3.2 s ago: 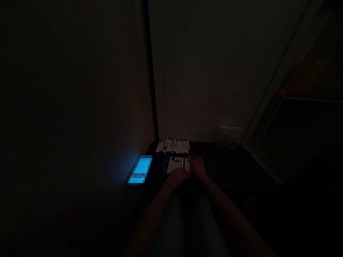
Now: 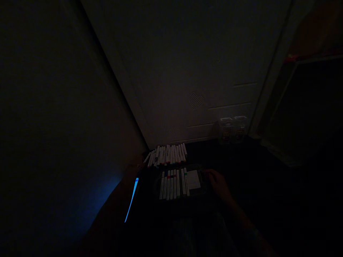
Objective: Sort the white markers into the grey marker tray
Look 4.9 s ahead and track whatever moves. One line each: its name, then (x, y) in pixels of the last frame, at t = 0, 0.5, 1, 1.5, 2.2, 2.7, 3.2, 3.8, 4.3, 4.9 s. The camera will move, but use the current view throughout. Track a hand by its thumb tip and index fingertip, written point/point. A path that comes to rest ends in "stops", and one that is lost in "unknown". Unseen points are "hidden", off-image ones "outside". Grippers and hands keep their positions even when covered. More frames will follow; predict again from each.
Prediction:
white marker: hidden hidden (160, 148) (182, 176) (186, 184) (186, 182) (184, 172) (183, 179) (183, 181) (185, 182)
right hand: (210, 175)/(204, 171) (211, 174)/(205, 171) (213, 174)/(207, 171) (192, 184)/(190, 172) (194, 182)/(193, 173) (197, 178)/(195, 171) (185, 178)/(179, 174) (188, 181)/(188, 180) (196, 176)/(195, 174) (198, 177)/(197, 177)

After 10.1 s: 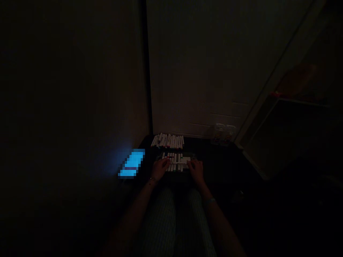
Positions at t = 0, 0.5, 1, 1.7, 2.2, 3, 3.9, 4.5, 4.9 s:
left hand: (170, 162)/(171, 161) (170, 162)/(170, 161) (170, 162)/(170, 162) (169, 162)/(170, 161) (169, 161)/(170, 161) (176, 153)/(175, 150) (182, 161)/(178, 151) (182, 160)/(178, 148) (179, 153)/(178, 146)
right hand: (189, 163)/(189, 164) (189, 162)/(189, 164) (189, 162)/(189, 165) (188, 163)/(188, 164) (185, 166)/(184, 162) (183, 168)/(183, 166) (179, 173)/(180, 166) stops

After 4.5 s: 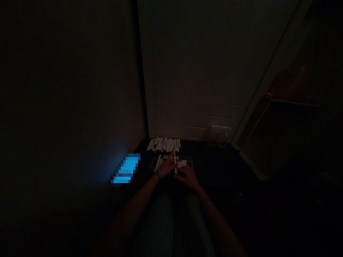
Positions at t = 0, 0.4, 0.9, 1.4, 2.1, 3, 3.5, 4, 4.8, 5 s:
left hand: (178, 164)/(174, 151) (175, 157)/(174, 150) (176, 158)/(176, 152) (176, 158)/(177, 152) (176, 158)/(176, 152) (175, 158)/(176, 153) (177, 159)/(178, 157) (180, 160)/(179, 160) (175, 157)/(174, 152) (173, 156)/(176, 154)
right hand: (176, 177)/(176, 171) (176, 176)/(177, 172) (175, 179)/(177, 171) (176, 178)/(177, 171) (176, 178)/(177, 170) (176, 177)/(177, 171) (175, 177)/(178, 171) (177, 178)/(178, 171) (184, 168)/(181, 166) (189, 166)/(185, 163)

